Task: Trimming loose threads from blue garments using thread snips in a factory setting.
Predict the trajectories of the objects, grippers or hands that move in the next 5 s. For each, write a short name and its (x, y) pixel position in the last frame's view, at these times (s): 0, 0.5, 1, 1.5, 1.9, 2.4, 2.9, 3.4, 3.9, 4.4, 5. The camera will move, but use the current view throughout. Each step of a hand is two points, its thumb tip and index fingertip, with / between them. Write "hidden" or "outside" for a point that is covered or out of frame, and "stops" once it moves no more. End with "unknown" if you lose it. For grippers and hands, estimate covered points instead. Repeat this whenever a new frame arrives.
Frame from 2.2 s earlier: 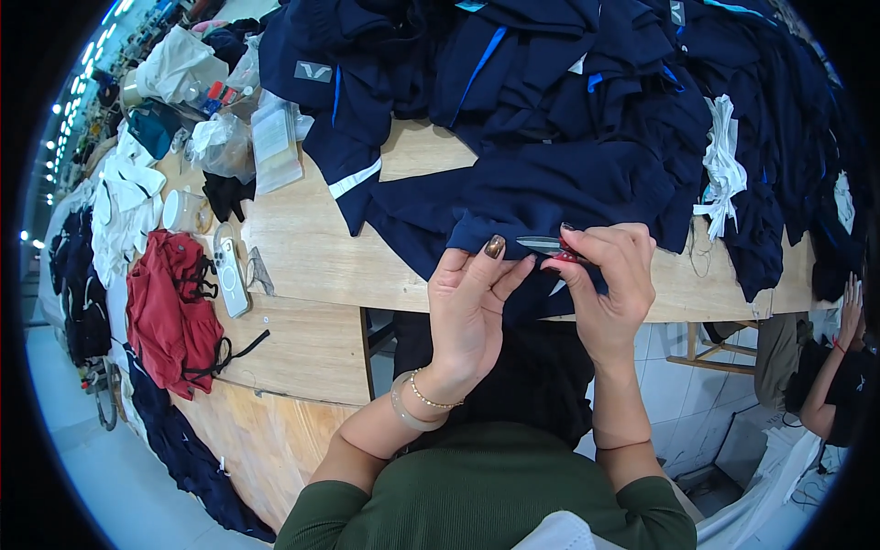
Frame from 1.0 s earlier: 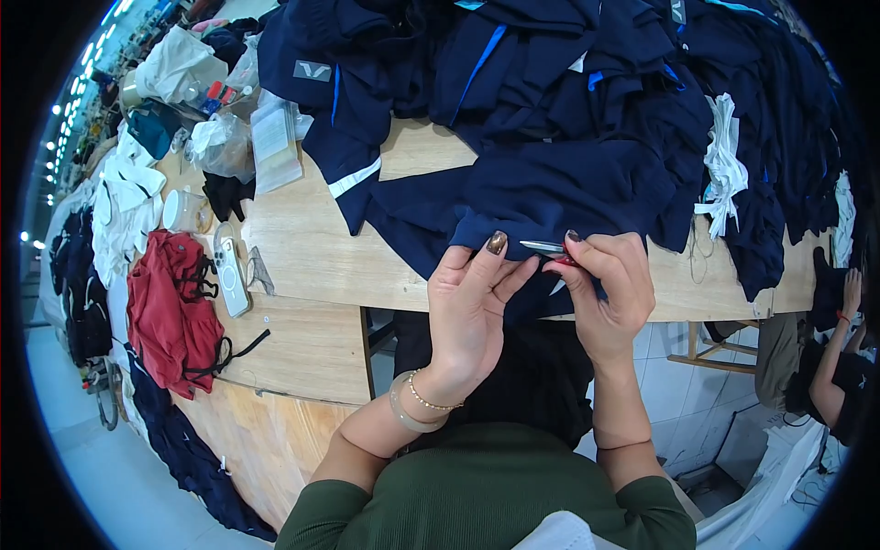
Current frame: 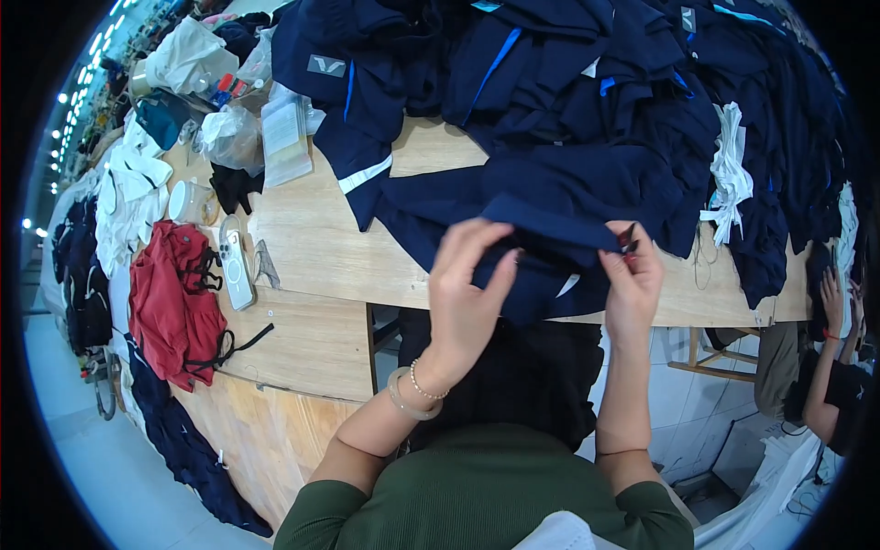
red-handled thread snips: (627, 241) (667, 241) (667, 233) (623, 156) (570, 140) (620, 212) (596, 235) (586, 226) (580, 238) (576, 238) (580, 225)
navy track pants with white stripes: (550, 220) (552, 223) (549, 222) (555, 230) (545, 224) (544, 221) (536, 216) stops
left hand: (511, 255)/(502, 228) (526, 289)/(512, 266) (587, 282)/(562, 256) (487, 251)/(516, 241) (501, 225)/(525, 230) (507, 228)/(534, 238) (502, 222)/(533, 225) (505, 227)/(539, 225) (494, 225)/(537, 219) (499, 229)/(537, 222) (512, 236)/(542, 234)
right hand: (595, 247)/(600, 232) (633, 237)/(634, 227) (635, 234)/(634, 220) (588, 174)/(589, 180) (559, 166)/(561, 151) (576, 209)/(578, 194) (578, 245)/(603, 232) (565, 237)/(592, 225) (561, 250)/(588, 231) (558, 254)/(586, 230) (572, 245)/(584, 210)

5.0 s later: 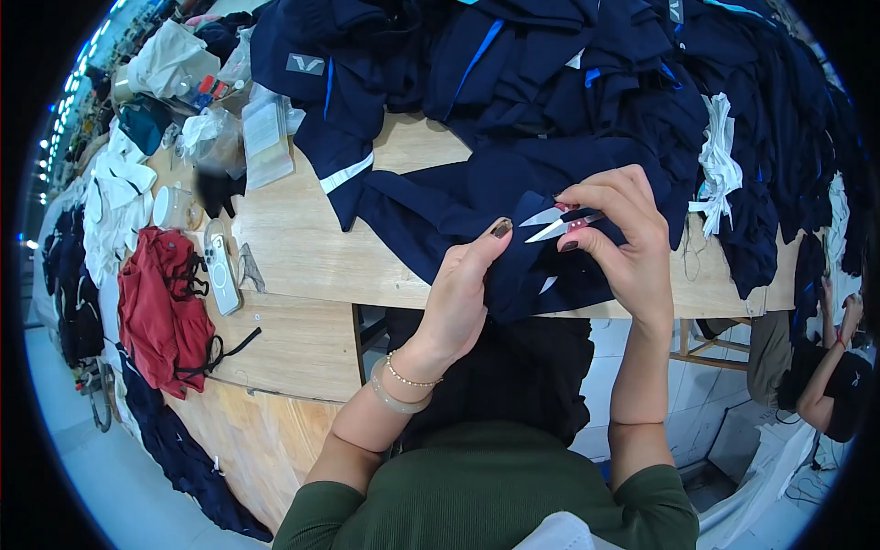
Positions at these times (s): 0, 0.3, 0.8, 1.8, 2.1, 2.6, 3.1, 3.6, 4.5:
red-handled thread snips: (567, 220) (565, 219) (650, 276) (621, 205) (759, 220) (644, 253) (698, 217) (794, 263) (551, 224)
navy track pants with white stripes: (516, 209) (516, 210) (530, 220) (517, 220) (568, 205) (528, 214) (525, 211) (563, 222) (531, 246)
left hand: (496, 233)/(527, 230) (493, 226)/(529, 233) (381, 179)/(407, 165) (366, 169)/(379, 161) (395, 181)/(450, 160) (377, 201)/(381, 208) (362, 182)/(361, 194) (301, 197)/(309, 180) (441, 198)/(453, 190)
right hand: (559, 242)/(570, 205) (559, 233)/(570, 208) (628, 263)/(631, 250) (590, 198)/(593, 212) (737, 199)/(736, 190) (618, 229)/(624, 231) (668, 201)/(667, 201) (779, 228)/(770, 221) (542, 214)/(538, 189)

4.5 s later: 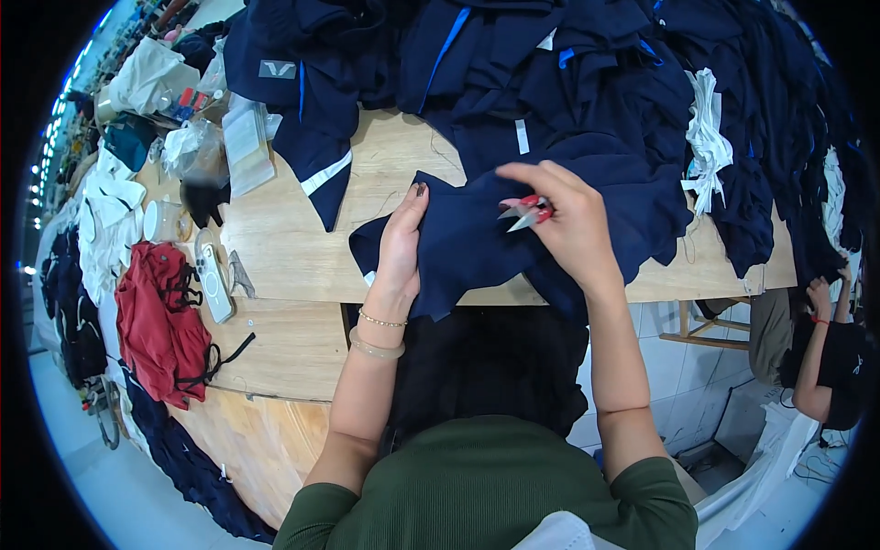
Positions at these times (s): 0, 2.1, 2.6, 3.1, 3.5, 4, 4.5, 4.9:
red-handled thread snips: (531, 210) hidden (768, 183) (669, 190) (581, 182) (662, 161) hidden hidden
navy track pants with white stripes: (516, 234) hidden (788, 164) hidden hidden hidden hidden hidden
navy track pants with white stripes: (516, 124) (516, 124) (516, 124) (516, 124) (516, 124) (556, 118) (568, 44) (687, 14)
left hand: (419, 191)/(433, 182) (346, 178)/(356, 178) (446, 213)/(451, 208) (414, 217)/(414, 214) (226, 167)/(201, 173) (344, 150)/(298, 134) (447, 167)/(409, 129) (523, 91)/(475, 41)

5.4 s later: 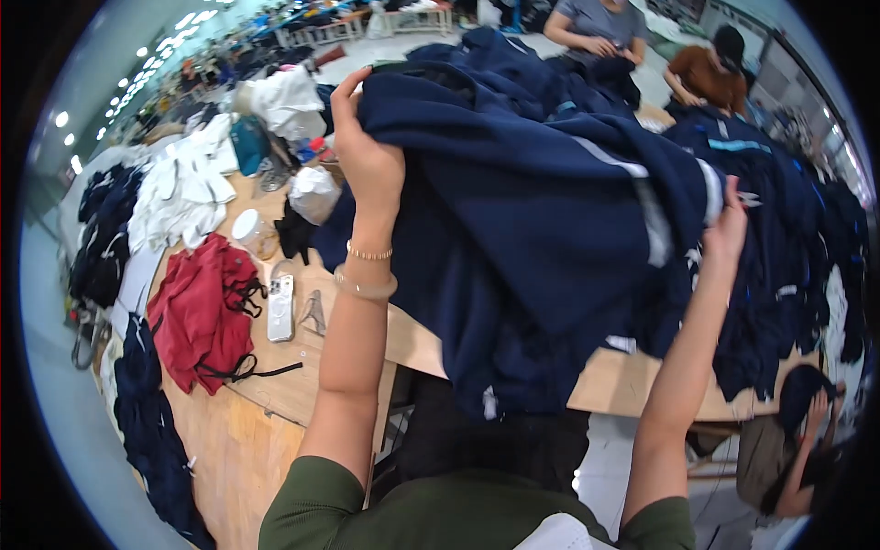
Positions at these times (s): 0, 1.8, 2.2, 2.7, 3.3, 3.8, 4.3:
red-handled thread snips: (741, 199) (674, 250) (728, 253) (630, 250) (605, 316) (604, 308) (612, 322)
navy track pants with white stripes: (536, 220) (544, 318) (554, 307) (549, 349) (538, 352) (545, 342) (553, 338)
left hand: (402, 105)/(371, 69) (530, 305)/(542, 286) (467, 275)/(478, 261) (473, 350)/(477, 332) (525, 337)/(536, 330) (547, 321)/(549, 308) (548, 318)/(549, 303)
right hand: (724, 176)/(715, 166) (644, 261)/(640, 260) (707, 255)/(702, 252) (626, 250)/(620, 244) (587, 305)/(574, 303) (586, 299)/(582, 293) (602, 324)/(611, 316)

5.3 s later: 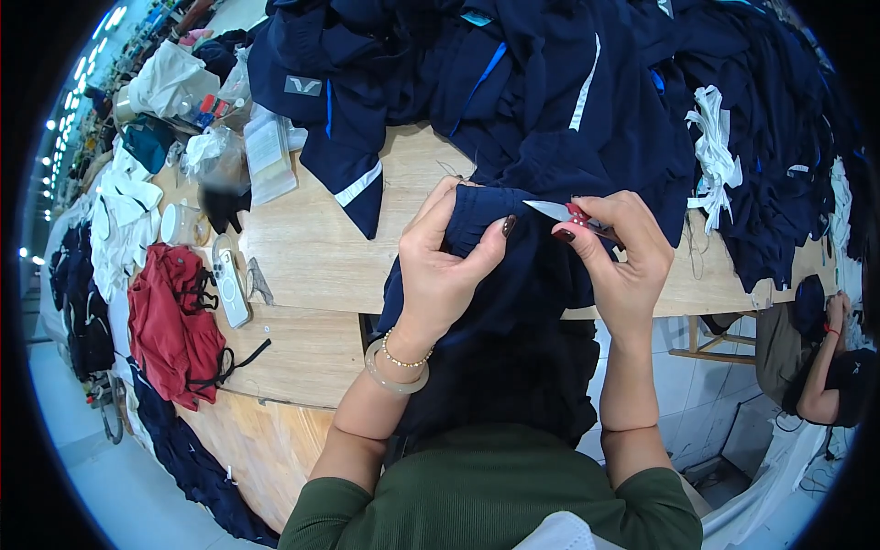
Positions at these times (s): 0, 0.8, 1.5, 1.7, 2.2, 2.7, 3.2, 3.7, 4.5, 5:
red-handled thread snips: (572, 216) (571, 217) (574, 217) (576, 219) (567, 217) (573, 221) (548, 196) stops
navy track pants with white stripes: (512, 261) (511, 262) (511, 263) (510, 263) (510, 264) (510, 267) (488, 266) (481, 267) (487, 265) (488, 264)
right hand: (556, 227)/(579, 210) (556, 230)/(579, 213) (556, 230)/(579, 216) (558, 231)/(582, 217) (550, 230)/(576, 213) (561, 231)/(576, 217) (522, 210)/(522, 201) (526, 207)/(523, 204) stops

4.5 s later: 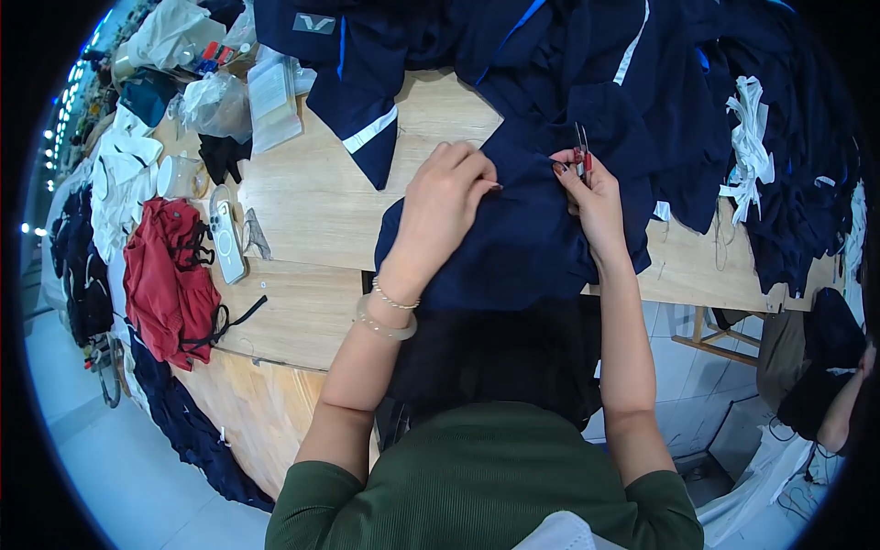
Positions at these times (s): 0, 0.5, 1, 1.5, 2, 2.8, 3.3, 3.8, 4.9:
red-handled thread snips: (583, 155) (584, 155) (585, 154) (587, 152) (577, 141) (536, 141) (528, 139) (501, 120) (608, 150)
navy track pants with white stripes: (509, 227) (511, 226) (494, 228) (514, 226) (517, 221) (510, 222) (511, 221) (515, 227) (520, 241)
left hand: (491, 185)/(487, 174) (490, 177)/(490, 165) (393, 172)/(396, 171) (483, 186)/(477, 177) (469, 146)/(480, 143) (470, 144)/(476, 140) (469, 147)/(472, 143) (478, 199)/(459, 167) (520, 185)/(533, 182)
right hand: (559, 163)/(553, 161) (562, 165)/(554, 161) (562, 163)/(554, 159) (565, 159)/(556, 158) (577, 150)/(584, 133) (540, 151)/(550, 135) (534, 147)/(544, 130) (498, 128)/(486, 116) (580, 161)/(574, 174)

